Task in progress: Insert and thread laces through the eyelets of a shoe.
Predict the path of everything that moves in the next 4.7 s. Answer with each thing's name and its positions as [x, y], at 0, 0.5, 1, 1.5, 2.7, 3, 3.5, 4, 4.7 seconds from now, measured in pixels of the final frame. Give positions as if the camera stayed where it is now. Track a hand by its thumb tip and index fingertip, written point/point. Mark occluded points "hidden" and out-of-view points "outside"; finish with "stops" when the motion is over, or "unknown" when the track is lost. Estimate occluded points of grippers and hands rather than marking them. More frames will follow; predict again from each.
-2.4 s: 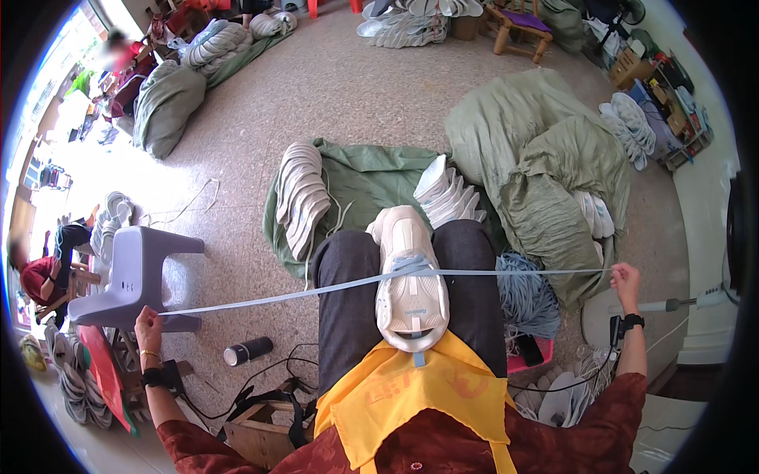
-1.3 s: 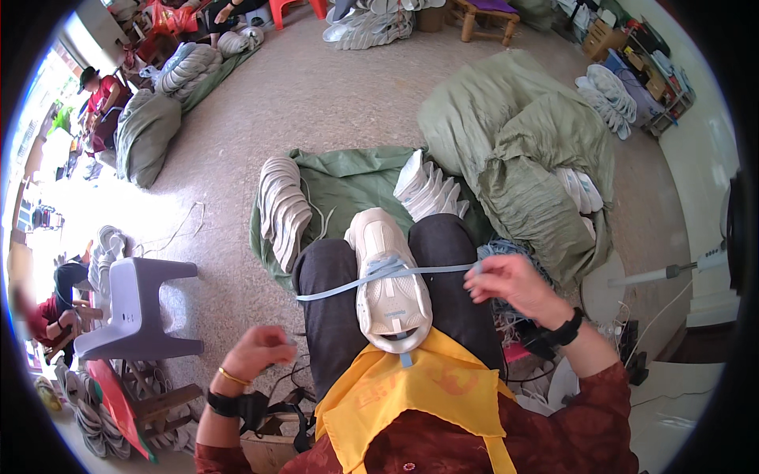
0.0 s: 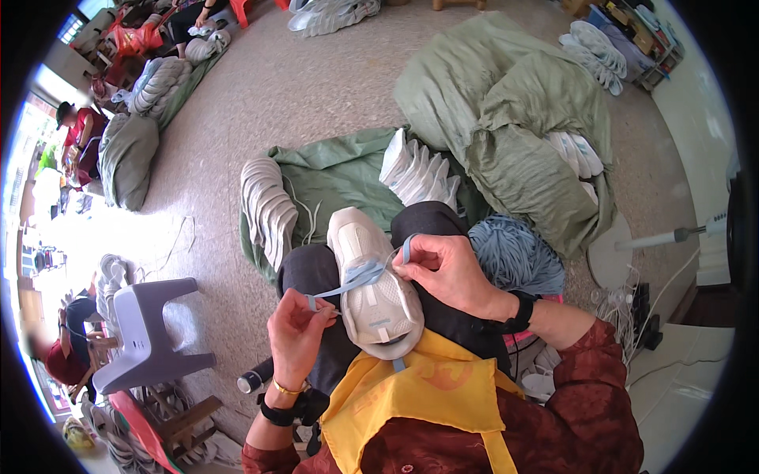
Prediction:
left hand: [327, 307]/[313, 311] [334, 288]/[318, 295] [345, 286]/[332, 293] [347, 288]/[324, 294] [355, 302]/[344, 292] [351, 302]/[345, 292] [346, 297]/[340, 289] [374, 295]/[371, 290] [235, 339]/[236, 354]
right hand: [401, 266]/[399, 262] [406, 265]/[403, 261] [410, 263]/[409, 257] [409, 266]/[409, 256] [415, 281]/[404, 273] [375, 300]/[375, 292] [370, 288]/[374, 280] [365, 295]/[376, 291] [577, 216]/[576, 221]

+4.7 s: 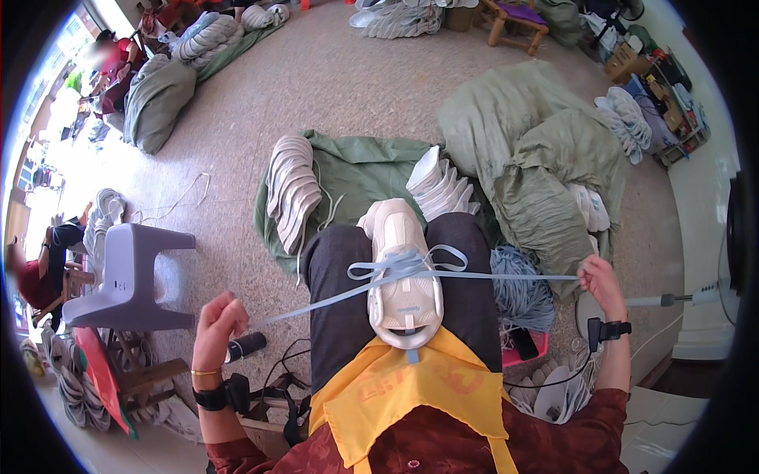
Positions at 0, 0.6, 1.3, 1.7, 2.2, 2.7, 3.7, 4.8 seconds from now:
left hand: [241, 301]/[238, 317] [367, 289]/[355, 264] [372, 292]/[362, 287] [309, 307]/[295, 298] [277, 328]/[267, 325] [247, 339]/[226, 334] [264, 325]/[256, 325] [175, 319]/[170, 321]
right hand: [580, 258]/[578, 263] [488, 289]/[492, 286] [422, 269]/[423, 257] [436, 268]/[435, 262] [450, 288]/[447, 272] [446, 279]/[445, 268] [462, 283]/[462, 277] [586, 261]/[583, 259]

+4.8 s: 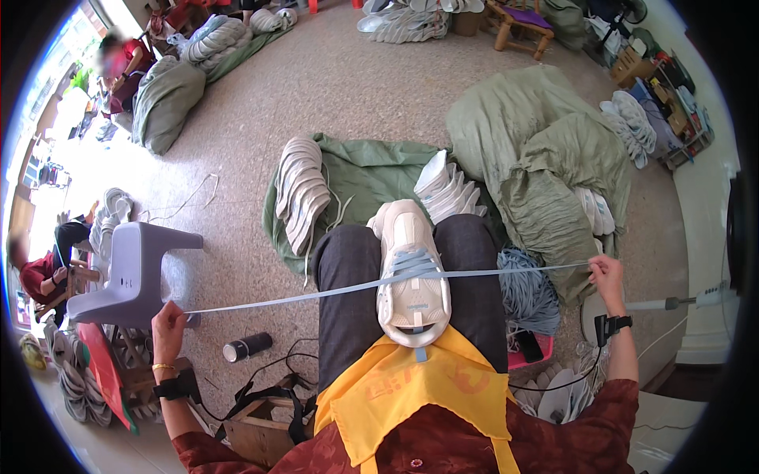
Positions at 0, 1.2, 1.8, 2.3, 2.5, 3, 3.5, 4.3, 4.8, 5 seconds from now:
left hand: [182, 316]/[177, 318] [250, 299]/[246, 300] [358, 301]/[349, 300] [359, 285]/[354, 285] [359, 285]/[353, 285] [364, 281]/[355, 282] [376, 274]/[365, 279] [384, 278]/[371, 277] [384, 279]/[376, 277] [386, 281]/[378, 279]
right hand: [592, 265]/[590, 262] [517, 269]/[508, 269] [447, 264]/[444, 263] [445, 261]/[443, 260] [447, 266]/[445, 265] [439, 267]/[439, 266] [443, 267]/[446, 264] [449, 267]/[452, 262] [446, 278]/[446, 265] [447, 287]/[446, 272]

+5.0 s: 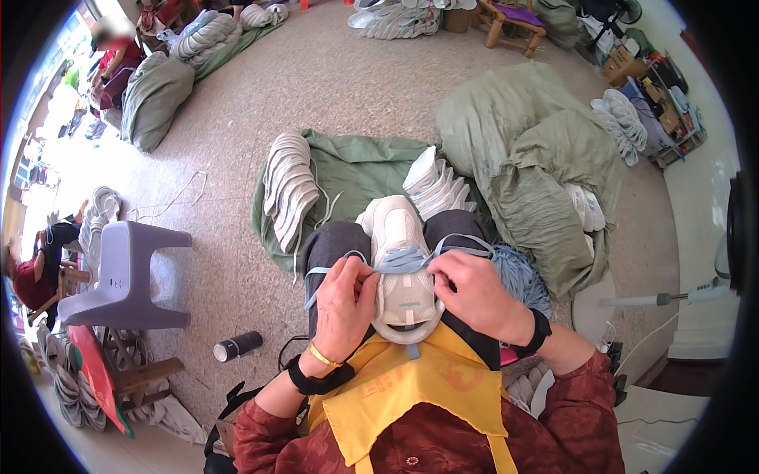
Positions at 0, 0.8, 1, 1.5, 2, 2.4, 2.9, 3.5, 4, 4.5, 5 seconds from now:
left hand: [376, 278]/[368, 276] [374, 285]/[372, 278] [373, 289]/[370, 279] [389, 277]/[386, 266] [379, 279]/[377, 286] [275, 316]/[268, 324] [369, 270]/[363, 266] [383, 286]/[377, 272] [380, 292]/[369, 289] [338, 326]/[329, 322] [290, 336]/[278, 334]
right hand: [438, 283]/[437, 268] [389, 287]/[394, 278] [388, 281]/[393, 274] [448, 298]/[450, 299] [473, 284]/[475, 289] [569, 278]/[567, 281] [454, 278]/[451, 271] [478, 295]/[480, 298] [439, 266]/[431, 250] [439, 284]/[442, 273] [440, 283]/[443, 281]

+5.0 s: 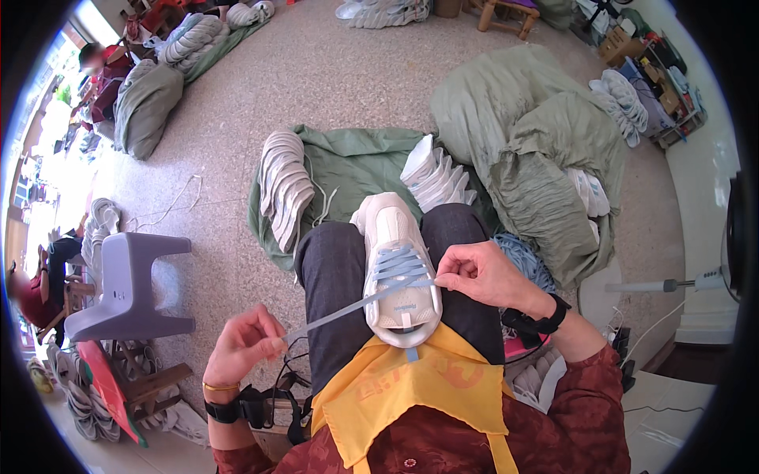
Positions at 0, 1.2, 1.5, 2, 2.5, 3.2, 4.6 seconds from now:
light blue shoelace: [400, 270] [395, 266] [397, 268] [396, 265] [398, 261] [403, 258] [414, 257]
left hand: [287, 343]/[275, 341] [332, 256]/[322, 255] [305, 258]/[296, 261] [329, 271]/[323, 264] [383, 296]/[383, 289] [387, 285]/[385, 278] [396, 273]/[394, 266]
right hand: [438, 281]/[442, 279] [499, 284]/[495, 285] [502, 287]/[496, 288] [428, 309]/[431, 300] [422, 309]/[424, 295] [420, 325]/[415, 319] [421, 307]/[426, 304]

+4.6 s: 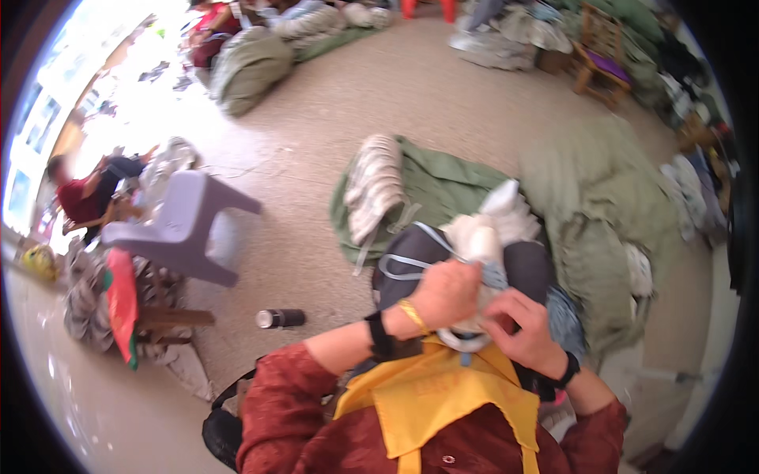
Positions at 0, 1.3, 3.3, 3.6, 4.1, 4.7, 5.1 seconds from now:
left hand: [469, 286]/[469, 280] [426, 276]/[433, 266] [457, 278]/[453, 278] [459, 275]/[455, 274] [479, 304]/[473, 297] [464, 305]/[464, 295] [465, 305]/[466, 291]
right hand: [486, 319]/[492, 315] [505, 301]/[511, 295] [512, 279]/[514, 296] [581, 279]/[583, 303] [537, 291]/[538, 279] [497, 300]/[500, 296] [497, 297]/[499, 296]

